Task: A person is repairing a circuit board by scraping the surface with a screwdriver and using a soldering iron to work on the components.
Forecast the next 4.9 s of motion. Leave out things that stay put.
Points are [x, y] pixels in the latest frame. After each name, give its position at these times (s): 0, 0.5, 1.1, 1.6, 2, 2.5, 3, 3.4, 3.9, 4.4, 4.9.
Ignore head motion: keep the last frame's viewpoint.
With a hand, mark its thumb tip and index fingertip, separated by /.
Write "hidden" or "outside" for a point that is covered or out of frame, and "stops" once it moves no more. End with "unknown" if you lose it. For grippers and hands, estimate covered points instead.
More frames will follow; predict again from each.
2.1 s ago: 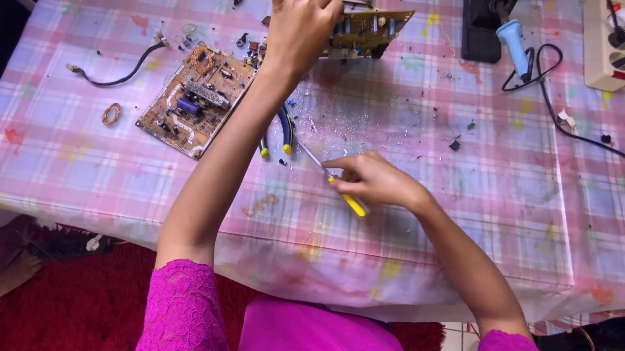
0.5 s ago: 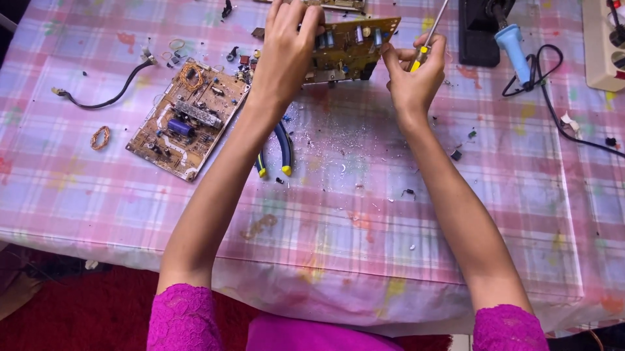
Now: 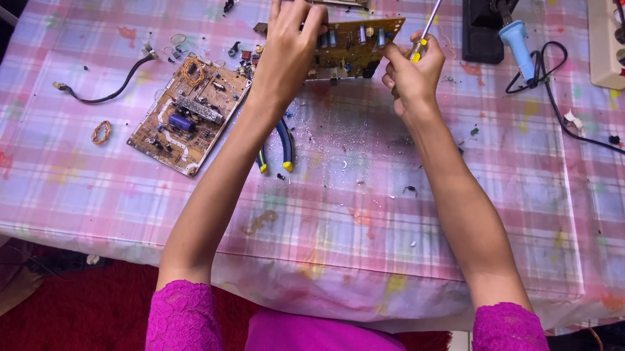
green-backed circuit board: [339, 49] [338, 49] [339, 48] [340, 69] [334, 85] [334, 85] [335, 75] [335, 73] [335, 72] stops
yellow-handled screwdriver: [425, 38] [447, 34] [432, 33] [460, 52] [433, 127] [433, 138] [431, 128] [429, 117] [423, 133] [449, 115] [443, 108]
left hand: [307, 29]/[320, 17] [309, 29]/[320, 20] [307, 27]/[320, 24] [318, 63]/[324, 61] [317, 116]/[322, 118] [319, 120]/[320, 124] [316, 115]/[323, 114] [326, 115]/[329, 106] [339, 135]/[351, 130] [331, 131]/[331, 113] [317, 136]/[331, 114]
right hand: [385, 47]/[409, 39] [403, 29]/[432, 36] [399, 41]/[421, 38] [446, 51]/[441, 50] [438, 139]/[427, 122] [436, 150]/[426, 132] [434, 140]/[428, 121] [432, 131]/[429, 110] [424, 138]/[416, 116] [416, 113]/[410, 99] [411, 109]/[400, 97]

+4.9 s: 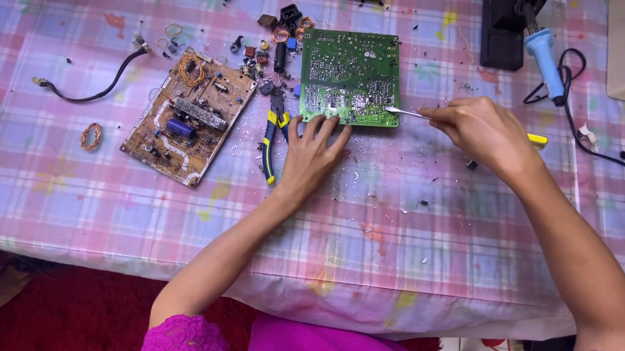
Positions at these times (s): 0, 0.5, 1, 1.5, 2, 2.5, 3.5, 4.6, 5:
yellow-handled screwdriver: [469, 126] [480, 89] [481, 85] [480, 96] [475, 65] [478, 91] [478, 81] [473, 68] [475, 74]
left hand: [329, 145]/[347, 124] [342, 151]/[340, 118] [345, 148]/[340, 120] [344, 146]/[338, 119] [337, 144]/[338, 119] [320, 146]/[338, 120] [312, 149]/[338, 121] [314, 155]/[344, 118] [346, 157]/[345, 117]
right hand: [434, 124]/[422, 110] [434, 99]/[421, 100] [447, 92]/[418, 92] [443, 103]/[437, 117] [449, 81]/[417, 88] [441, 98]/[440, 109] [444, 88]/[431, 101] [426, 94]/[399, 87] [439, 93]/[400, 92]

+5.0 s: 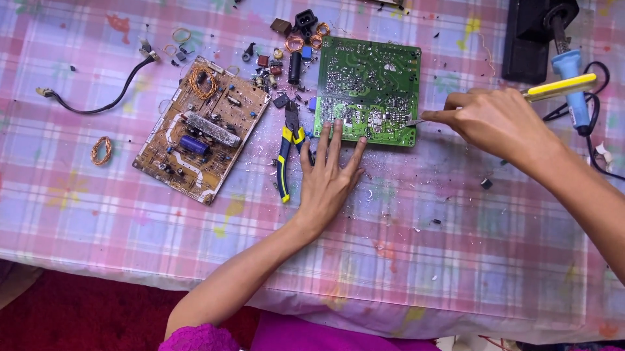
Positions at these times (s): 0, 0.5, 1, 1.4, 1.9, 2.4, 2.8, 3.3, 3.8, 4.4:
yellow-handled screwdriver: [503, 99] [502, 106] [496, 99] [500, 123] [497, 90] [491, 106] [507, 101] [499, 95] [496, 96] [496, 83]
right hand: [462, 115]/[421, 111] [458, 123]/[422, 116] [452, 123]/[420, 114] [442, 127]/[433, 121] [449, 118]/[418, 111] [438, 119]/[406, 118] [449, 121]/[421, 114] [441, 117]/[419, 112] [438, 115]/[420, 118] [452, 105]/[425, 115]

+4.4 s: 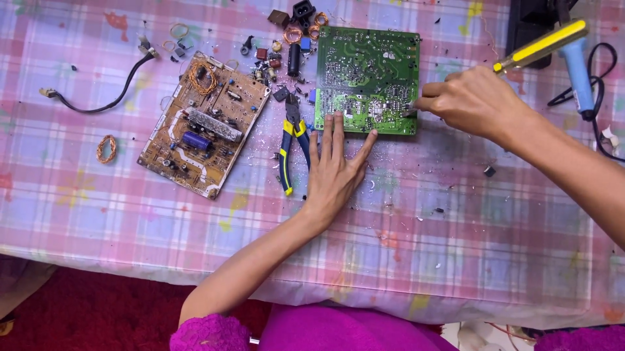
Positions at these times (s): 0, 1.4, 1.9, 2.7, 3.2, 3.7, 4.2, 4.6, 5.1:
yellow-handled screwdriver: [495, 68] [503, 80] [507, 98] [509, 79] [500, 78] [494, 88] [500, 137] [429, 201] [387, 165]
left hand: [364, 161]/[374, 129] [361, 162]/[374, 127] [360, 163]/[374, 127] [360, 162]/[375, 126] [365, 161]/[374, 128] [365, 162]/[372, 128] [343, 138]/[339, 106] [403, 211]/[425, 222] [399, 164]/[409, 154]
right hand: [450, 92]/[424, 103] [431, 103]/[424, 109] [430, 107]/[418, 112] [422, 106]/[418, 111] [443, 95]/[424, 101] [405, 112]/[407, 121] [443, 111]/[435, 109] [433, 146]/[416, 139] [496, 119]/[514, 102]

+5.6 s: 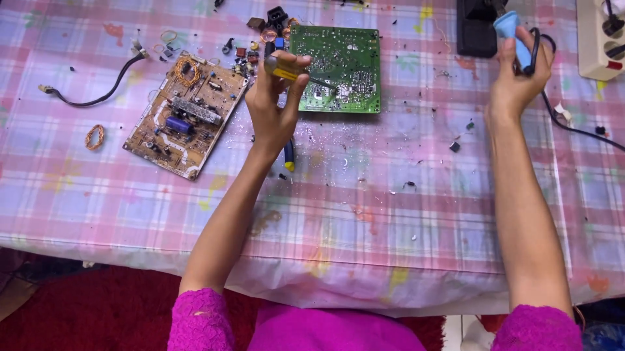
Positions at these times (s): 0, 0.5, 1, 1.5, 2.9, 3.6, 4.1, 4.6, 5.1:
yellow-handled screwdriver: [301, 76] [313, 84] [320, 90] [316, 91] [314, 100] [304, 110] [304, 115] stops
blue soldering iron: [509, 28] [532, 56] [461, 89] [451, 91] [443, 94] [455, 93] [453, 96] [453, 94] [466, 91]
left hand: [306, 75]/[296, 59] [315, 90]/[306, 85] [319, 98]/[306, 88] [316, 98]/[305, 92] [331, 108]/[320, 103] [322, 123]/[336, 122] [500, 259]/[500, 224] [503, 290]/[512, 247] [345, 134]/[371, 127]
right hand: [513, 37]/[518, 30] [560, 65]/[560, 67] [489, 80]/[490, 83] [480, 83]/[482, 87] [472, 84]/[475, 92] [486, 81]/[484, 90] [484, 85]/[481, 91] [485, 83]/[483, 91] [497, 83]/[493, 89]

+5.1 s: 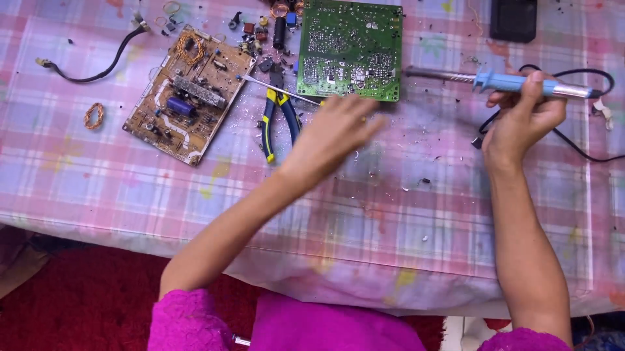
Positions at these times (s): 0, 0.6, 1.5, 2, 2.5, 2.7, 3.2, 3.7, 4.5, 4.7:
green-backed circuit board: [350, 51] [354, 50] [358, 55] [361, 58] [357, 59] [357, 58] [357, 57] [361, 53] stops
yellow-handled screwdriver: [314, 102] [317, 82] [315, 95] [314, 103] [319, 117] [319, 115] [319, 115] [313, 80] [350, 80] [352, 85]
blue soldering iron: [498, 82] [551, 71] [558, 70] [544, 72] [514, 82] [507, 84] [501, 85] [504, 84] [501, 87] [498, 89]
left hand: [358, 127]/[388, 120] [335, 94]/[344, 84] unknown
right hand: [537, 74]/[530, 81] [601, 72]/[590, 72] [608, 73]/[594, 72] [593, 71]/[566, 73] [556, 71]/[535, 80] [548, 72]/[531, 80] [542, 72]/[527, 81] [543, 70]/[529, 83] [540, 74]/[530, 83] [537, 76]/[528, 83]

